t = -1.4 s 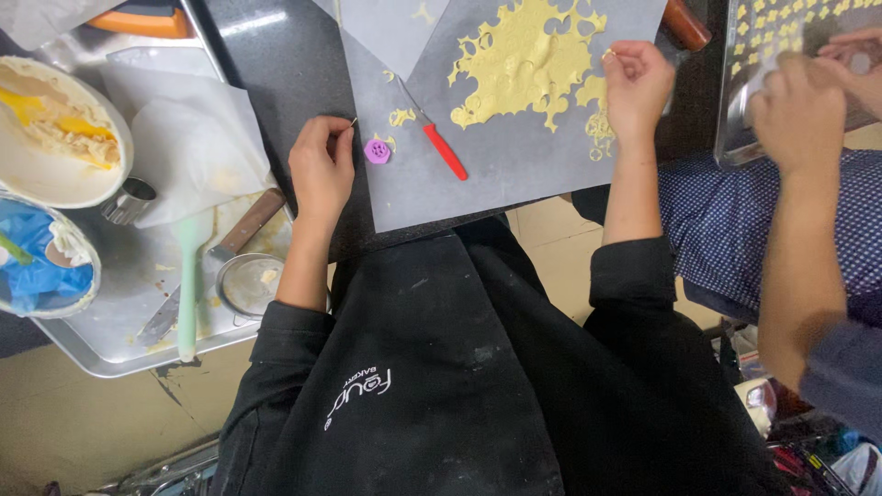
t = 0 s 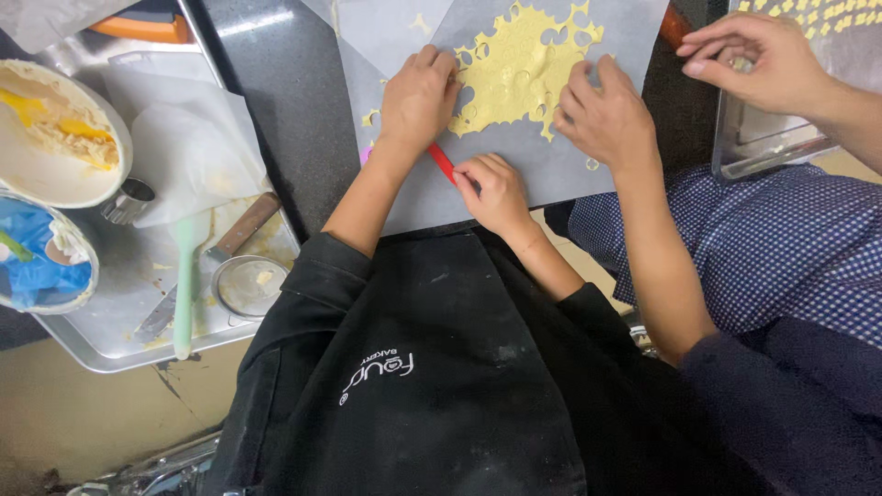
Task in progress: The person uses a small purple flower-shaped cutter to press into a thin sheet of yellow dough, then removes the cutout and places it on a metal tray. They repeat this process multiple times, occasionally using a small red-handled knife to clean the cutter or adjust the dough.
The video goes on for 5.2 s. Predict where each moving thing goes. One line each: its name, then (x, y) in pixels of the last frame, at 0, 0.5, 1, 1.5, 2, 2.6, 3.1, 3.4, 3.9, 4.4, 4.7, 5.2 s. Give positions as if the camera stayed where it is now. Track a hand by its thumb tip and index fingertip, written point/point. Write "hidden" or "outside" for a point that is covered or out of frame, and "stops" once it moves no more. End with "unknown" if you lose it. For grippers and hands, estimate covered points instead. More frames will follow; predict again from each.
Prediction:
small yellow dough scrap: (595, 99) (595, 99) (595, 99) (595, 99) (594, 99) (589, 102) (515, 142) (501, 142) (497, 143) (490, 142) (484, 139) (477, 148)
left hand: (460, 79)/(456, 67) (461, 81)/(453, 69) (460, 75)/(456, 69) (442, 111)/(440, 105) (445, 124)/(443, 116) (489, 141)/(491, 129) (513, 143)/(513, 137) (499, 138)/(500, 140) (493, 139)/(495, 141) (493, 152)/(491, 150) (489, 149)/(488, 148) (478, 162)/(474, 167)
right hand: (457, 174)/(459, 172) (464, 149)/(467, 148) (479, 141)/(481, 139) (558, 124)/(562, 122) (587, 109)/(597, 91) (594, 110)/(598, 107) (537, 139)/(528, 132) (511, 145)/(508, 142) (512, 143)/(507, 140) (503, 144)/(499, 138) stops

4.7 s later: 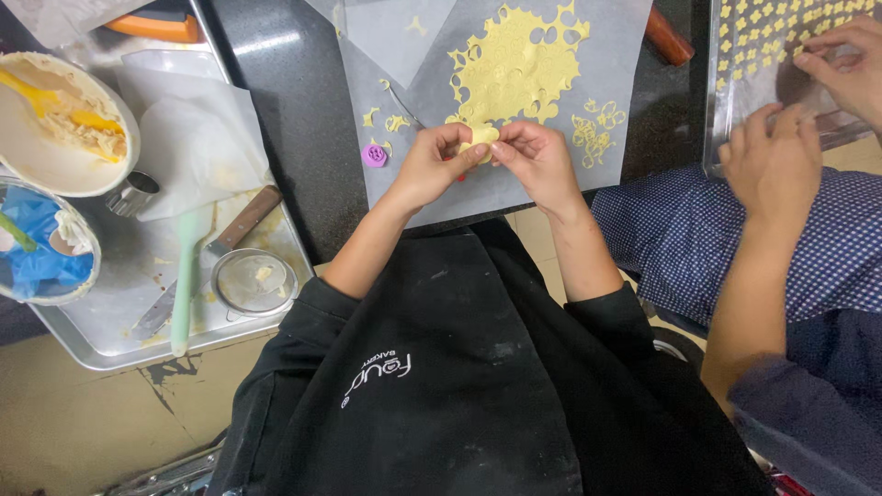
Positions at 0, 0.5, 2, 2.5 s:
small yellow dough scrap: (481, 141) (473, 149) (492, 145) (556, 130)
left hand: (486, 149)/(484, 150) (474, 161)/(471, 167) (497, 145)/(495, 149) (547, 129)/(541, 137)
right hand: (495, 146)/(493, 141) (498, 148)/(496, 143) (759, 268)/(780, 263) outside

